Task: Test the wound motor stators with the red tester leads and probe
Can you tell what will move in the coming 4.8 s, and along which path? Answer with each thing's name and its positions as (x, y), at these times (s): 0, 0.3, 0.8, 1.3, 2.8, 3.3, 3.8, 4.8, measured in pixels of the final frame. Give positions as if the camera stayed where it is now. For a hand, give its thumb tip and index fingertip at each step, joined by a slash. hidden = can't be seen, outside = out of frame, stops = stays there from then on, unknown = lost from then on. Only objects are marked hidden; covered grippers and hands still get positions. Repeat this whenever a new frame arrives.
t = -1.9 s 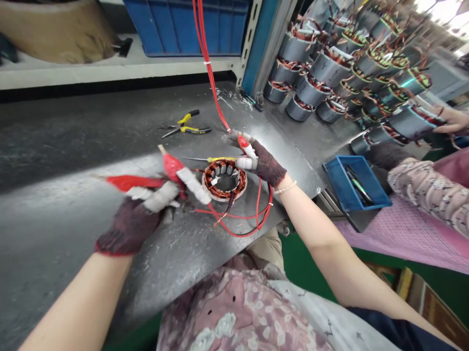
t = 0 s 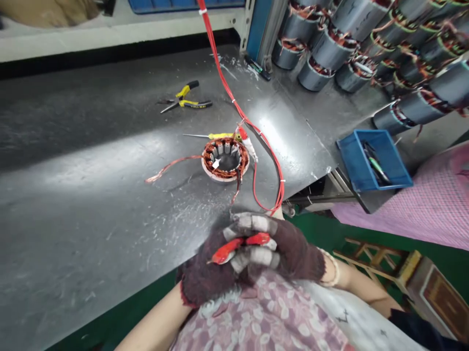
copper-wound motor stator: (225, 159) (225, 159) (225, 159) (225, 159) (225, 159) (225, 159) (225, 159) (219, 168)
red test clip with white tape: (260, 240) (292, 209) (256, 220) (232, 214) (256, 200) stops
red test clip with white tape: (226, 253) (190, 227) (200, 216) (208, 222) hidden hidden (202, 219) (214, 276)
bundle of red tester leads: (253, 127) (255, 132) (260, 133) (258, 131) hidden hidden (257, 149) (238, 113)
slim yellow-handled probe: (216, 136) (216, 136) (216, 136) (216, 136) (216, 136) (216, 136) (216, 136) (228, 139)
left hand: (252, 248)/(256, 243) (225, 215)/(232, 226) (224, 209)/(225, 214) (204, 211)/(205, 194) (173, 213)/(177, 211) (173, 208)/(183, 216) (178, 222)/(183, 214) (193, 184)/(213, 171)
right hand: (256, 265)/(248, 222) (280, 215)/(271, 201) (260, 229)/(245, 208) (246, 213)/(235, 200) unknown

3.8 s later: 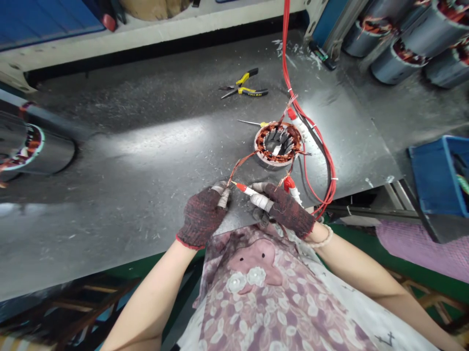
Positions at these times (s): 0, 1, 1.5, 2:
copper-wound motor stator: (278, 144) (271, 152) (258, 173) (267, 176)
red test clip with white tape: (297, 122) (297, 122) (297, 122) (264, 147)
red test clip with white tape: (292, 190) (292, 190) (292, 190) (299, 170)
red test clip with white tape: (251, 194) (287, 236) (287, 236) (318, 250)
bundle of red tester leads: (318, 137) (297, 99) (337, 112) hidden
slim yellow-handled probe: (259, 124) (276, 126) (315, 128) (315, 128)
left hand: (226, 193)/(227, 189) (245, 162)/(267, 153) (263, 202)/(262, 183) (278, 195)/(275, 174)
right hand: (249, 196)/(246, 190) (288, 130)/(281, 119) (338, 187)/(329, 168) unknown

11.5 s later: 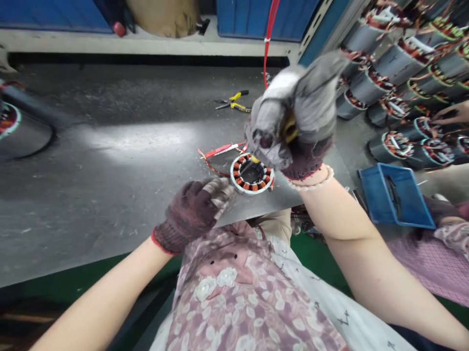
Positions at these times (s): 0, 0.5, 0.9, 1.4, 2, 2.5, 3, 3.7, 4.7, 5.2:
copper-wound motor stator: (252, 173) (252, 173) (252, 173) (252, 173) (255, 169) (236, 174) (228, 168) (228, 170) (244, 181) (248, 186)
red test clip with white tape: hidden (270, 168) (270, 168) (270, 168) (290, 155) (257, 166) (257, 166) (252, 169) (265, 161) (265, 161)
red test clip with white tape: hidden (250, 142) (250, 142) (250, 142) (292, 178) (281, 199) stops
red test clip with white tape: (221, 150) (221, 150) (221, 150) (221, 150) (259, 196) (221, 211) stops
bundle of red tester leads: (267, 59) (267, 59) (267, 59) (317, 90) (329, 143) (315, 148) (300, 124) stops
thick yellow-handled screwdriver: (287, 127) (339, 88) (319, 98) (306, 104) stops
left hand: (223, 202)/(233, 193) (228, 221)/(231, 207) (227, 216)/(230, 206) (228, 207)/(237, 194) (248, 137)/(251, 134) (231, 145)/(232, 152) (220, 157)/(220, 144) (218, 161)/(224, 151) (237, 169)/(241, 157) (247, 178)/(256, 173)
right hand: (315, 37)/(245, 100) outside/(386, 37) unknown

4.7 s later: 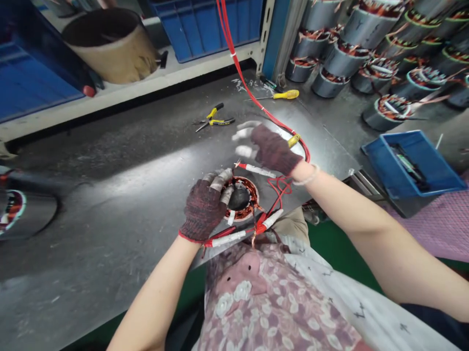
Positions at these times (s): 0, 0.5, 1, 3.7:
copper-wound motor stator: (239, 198) (245, 200) (235, 187) (235, 187)
red test clip with white tape: (269, 221) (269, 221) (269, 221) (245, 226)
bundle of red tester leads: (277, 122) (277, 122) (277, 122) (295, 153)
left hand: (229, 187)/(230, 173) (243, 191)/(251, 183) (211, 188)/(203, 175) (237, 231)/(241, 229)
right hand: (239, 154)/(238, 144) (256, 205)/(261, 206) (260, 180)/(256, 171) unknown

